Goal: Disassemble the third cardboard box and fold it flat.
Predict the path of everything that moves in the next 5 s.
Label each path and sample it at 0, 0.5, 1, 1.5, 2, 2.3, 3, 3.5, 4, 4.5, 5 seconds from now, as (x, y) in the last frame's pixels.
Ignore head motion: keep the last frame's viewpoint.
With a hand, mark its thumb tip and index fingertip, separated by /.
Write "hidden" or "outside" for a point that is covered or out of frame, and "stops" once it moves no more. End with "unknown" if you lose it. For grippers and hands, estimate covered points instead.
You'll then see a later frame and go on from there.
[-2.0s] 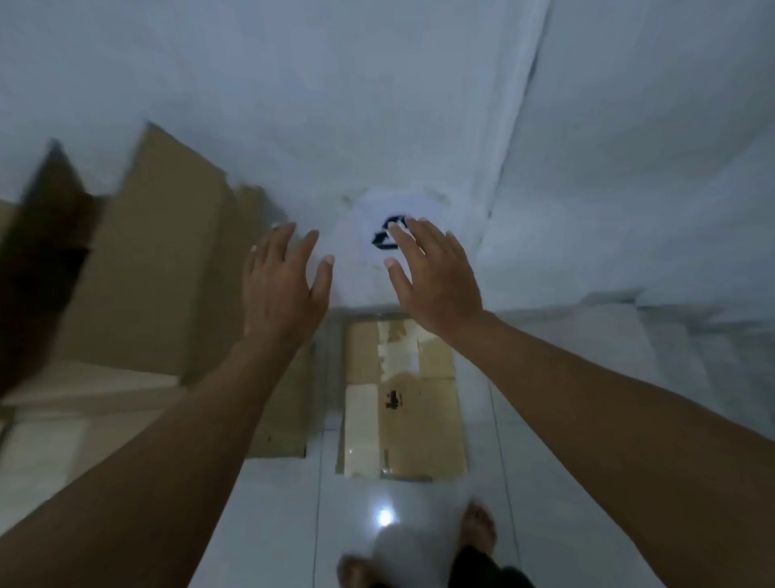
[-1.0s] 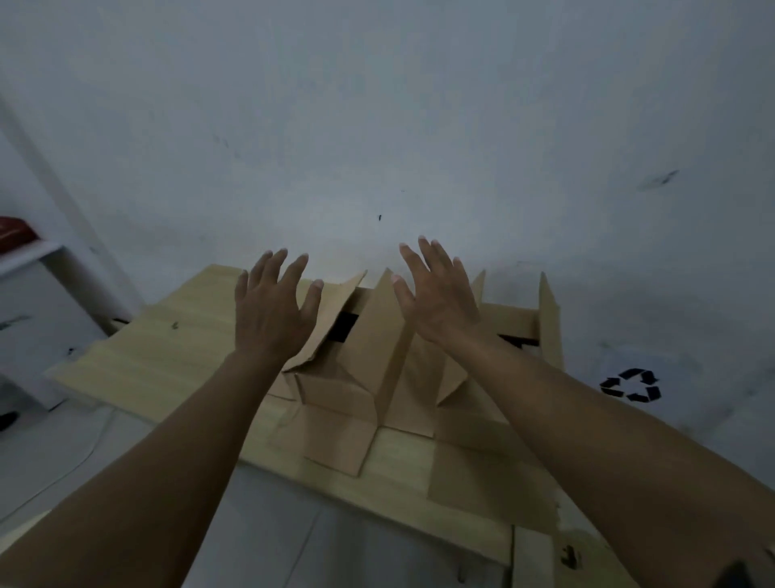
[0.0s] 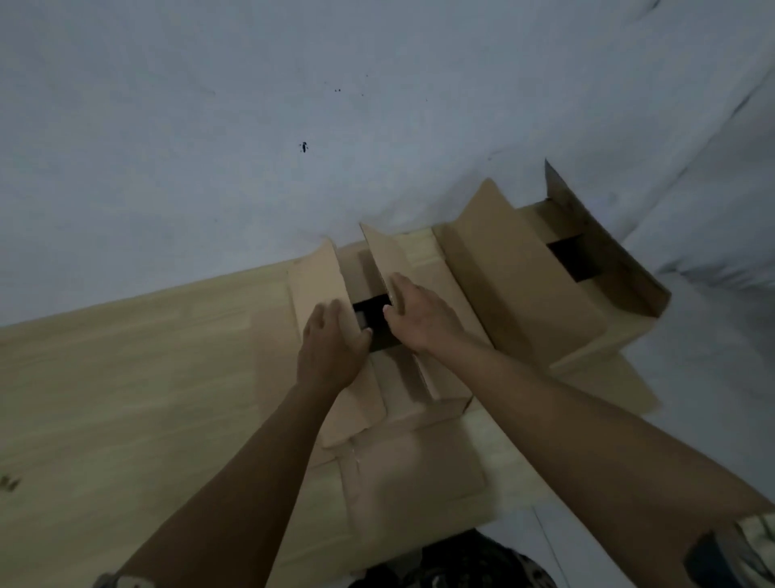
cardboard box with green print: (378, 352) (365, 344) (331, 359) (326, 362) (328, 364) (325, 366) (341, 396) (342, 389) (340, 362) (347, 368) (333, 367)
left hand: (369, 329)/(338, 306) (302, 314)/(298, 286) (250, 324)/(250, 294) (242, 355)/(207, 353) (265, 364)/(259, 376) (277, 364)/(263, 369) (275, 360)/(261, 366) (316, 331)/(313, 293) (320, 249)/(315, 223) (341, 278)/(323, 281) (278, 302)/(247, 282)
right hand: (387, 302)/(396, 271) (438, 287)/(470, 240) (380, 334)/(420, 318) (386, 330)/(397, 334) (382, 326)/(396, 333) (340, 342)/(353, 360) (286, 494)/(330, 477) (300, 470)/(355, 471) (302, 462)/(354, 452) (311, 459)/(363, 455) (413, 356)/(428, 343)

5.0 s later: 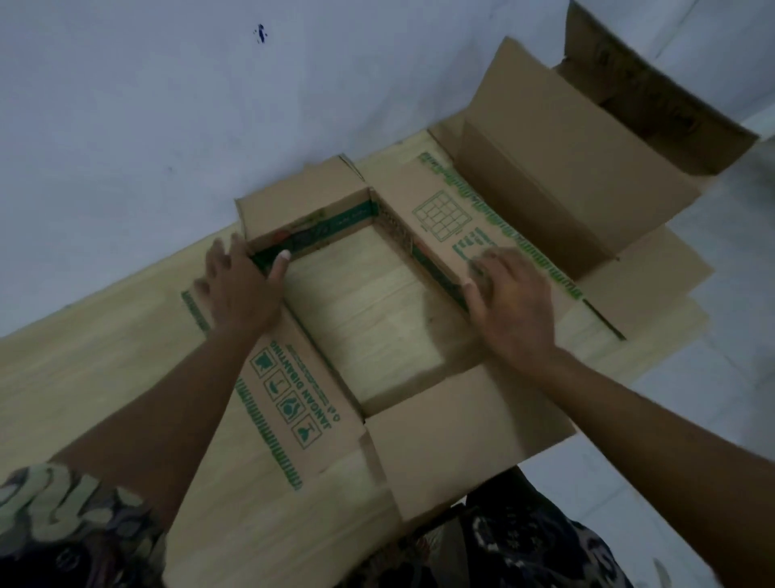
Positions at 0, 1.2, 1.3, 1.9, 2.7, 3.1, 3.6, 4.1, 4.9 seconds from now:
cardboard box with green print: (375, 315) (413, 362) (415, 358) (382, 375) (398, 363) (393, 360) (392, 360) (391, 372) outside
left hand: (285, 256)/(237, 241) (419, 332)/(425, 307) (389, 334)/(403, 321) (284, 391)/(303, 404) (323, 367)/(276, 383) (324, 323)/(290, 303) (318, 316)/(271, 324) (300, 327)/(278, 338) (709, 126)/(593, 142)
right hand: (466, 280)/(476, 262) (393, 269)/(393, 276) (418, 278)/(408, 274) (403, 229)/(385, 222) (444, 274)/(460, 272) (415, 248)/(434, 225) (411, 273)/(455, 261) (421, 280)/(443, 279) outside

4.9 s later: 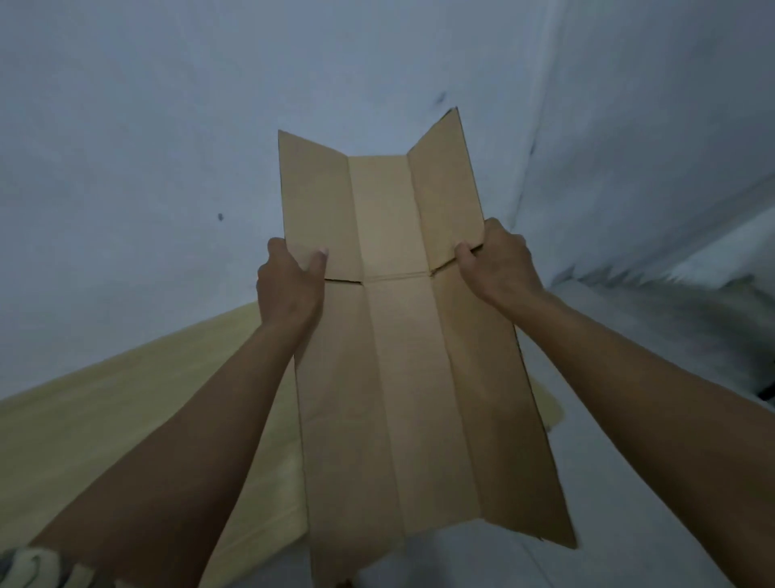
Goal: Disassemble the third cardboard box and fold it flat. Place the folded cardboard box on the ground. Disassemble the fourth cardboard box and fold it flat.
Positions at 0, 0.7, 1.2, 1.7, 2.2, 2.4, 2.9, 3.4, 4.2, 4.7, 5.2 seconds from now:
cardboard box with green print: (409, 339) (772, 202) (748, 112) (601, 233) (530, 347) (517, 362) (509, 364) (520, 348) stops
left hand: (322, 244)/(295, 252) (588, 192)/(562, 199) (559, 209)/(539, 214) (513, 288)/(500, 294) (477, 366)/(466, 374) (466, 376)/(456, 384) (462, 377)/(447, 371) (481, 364)/(467, 362) (526, 188)/(501, 179) (474, 210)/(445, 200) (418, 253)/(391, 238)
right hand: (461, 237)/(476, 246) (724, 193)/(735, 203) (640, 196)/(647, 204) (566, 265)/(573, 272) (517, 346)/(520, 350) (504, 355)/(507, 358) (495, 360)/(493, 346) (503, 358)/(497, 350) (543, 185)/(528, 170) (502, 209)/(487, 193) (441, 249)/(432, 228)

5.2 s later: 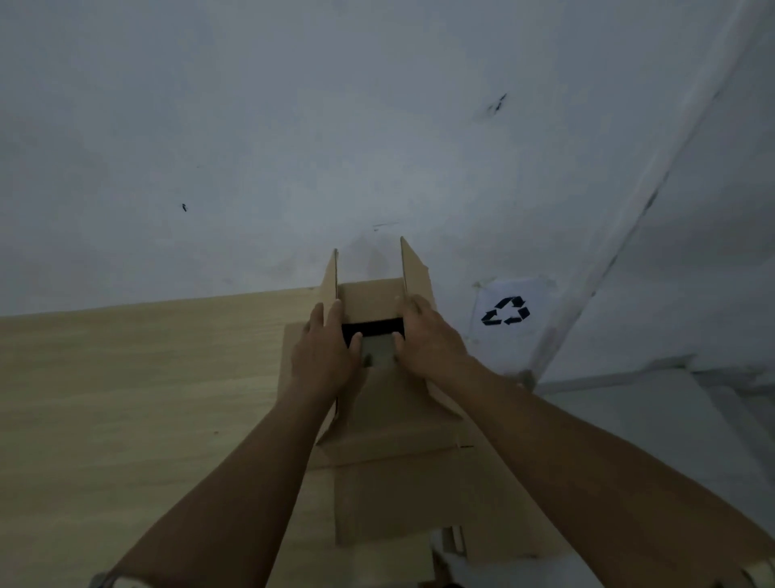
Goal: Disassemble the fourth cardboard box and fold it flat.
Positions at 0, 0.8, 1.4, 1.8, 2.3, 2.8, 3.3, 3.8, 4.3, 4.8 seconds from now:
larger cardboard box with black symbols: (375, 364) (387, 378) (384, 387) (383, 390) (403, 383) (405, 402) (403, 398) (400, 409) (395, 409) (390, 399)
left hand: (357, 332)/(333, 299) (309, 330)/(300, 291) (330, 345)/(274, 344) (317, 356)/(317, 371) (319, 358)/(306, 369) (317, 356)/(316, 330) (367, 306)/(372, 261) (365, 300)/(362, 294) (296, 324)/(260, 317) (300, 333)/(304, 345)
right hand: (396, 335)/(402, 298) (424, 335)/(465, 322) (438, 338)/(447, 339) (432, 339)/(448, 332) (357, 367)/(390, 385) (328, 473)/(376, 470) (336, 462)/(387, 466) (332, 450)/(379, 462) (463, 364)/(499, 376) (466, 334)/(464, 335)

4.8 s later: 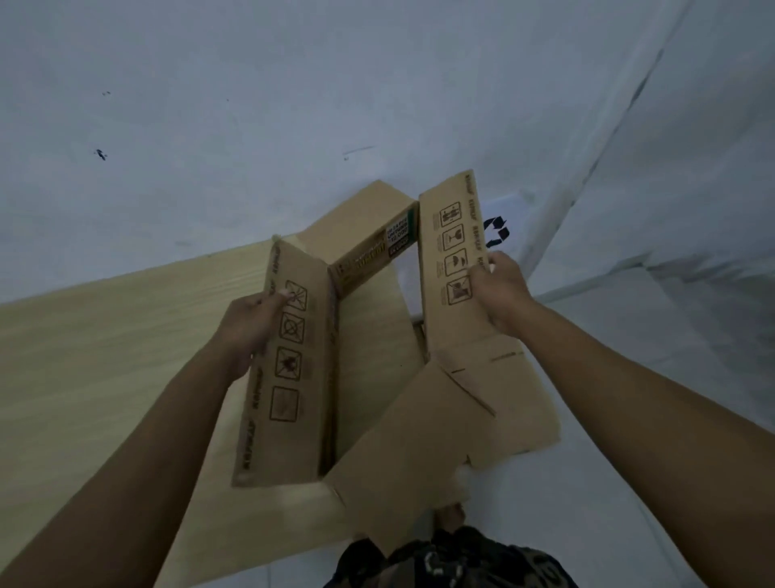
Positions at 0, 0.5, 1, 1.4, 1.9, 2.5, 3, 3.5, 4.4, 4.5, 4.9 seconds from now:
larger cardboard box with black symbols: (381, 339) (398, 341) (383, 352) (317, 363) (183, 350) (226, 362) (310, 391) (313, 373) (320, 367) stops
left hand: (289, 288)/(296, 301) (407, 323)/(393, 326) (328, 311)/(339, 323) (242, 322)/(263, 340) (167, 324)/(199, 313) (143, 355)/(185, 372) (234, 370)/(228, 388) (239, 348)/(221, 360) (250, 312)/(237, 327) (251, 312)/(240, 324) (255, 298)/(246, 311)
right hand: (471, 260)/(468, 262) (405, 241)/(398, 243) (377, 274)/(371, 281) (297, 281)/(317, 292) (162, 250)/(197, 267) (286, 263)/(280, 273) (388, 310)/(402, 329) (381, 322)/(407, 314) (368, 301)/(409, 308) (369, 301)/(411, 307) (375, 290)/(391, 300)

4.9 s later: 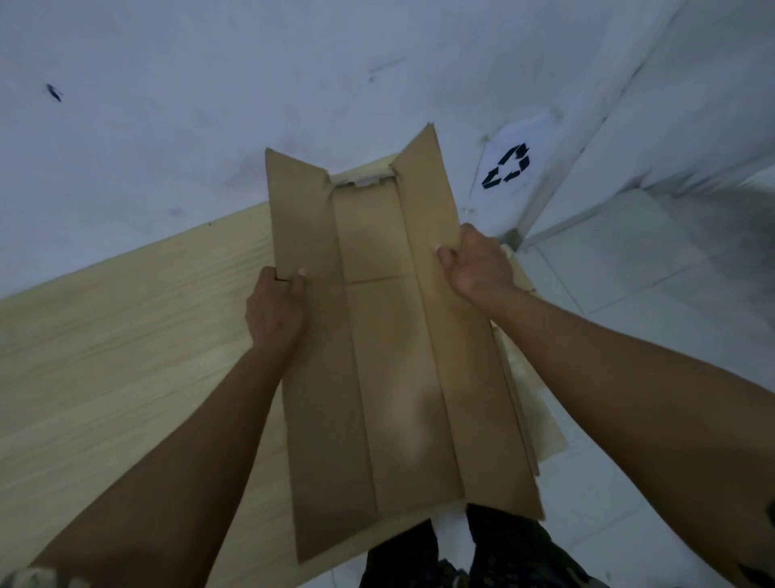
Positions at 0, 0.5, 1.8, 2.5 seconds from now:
larger cardboard box with black symbols: (390, 339) (596, 302) (539, 318) (510, 324)
left hand: (299, 267)/(287, 284) (499, 212)/(471, 230) (496, 303)/(489, 312) (467, 313)/(452, 311)
right hand: (439, 241)/(456, 250) (682, 183)/(694, 193) (557, 277)/(561, 282) (519, 286)/(525, 273)

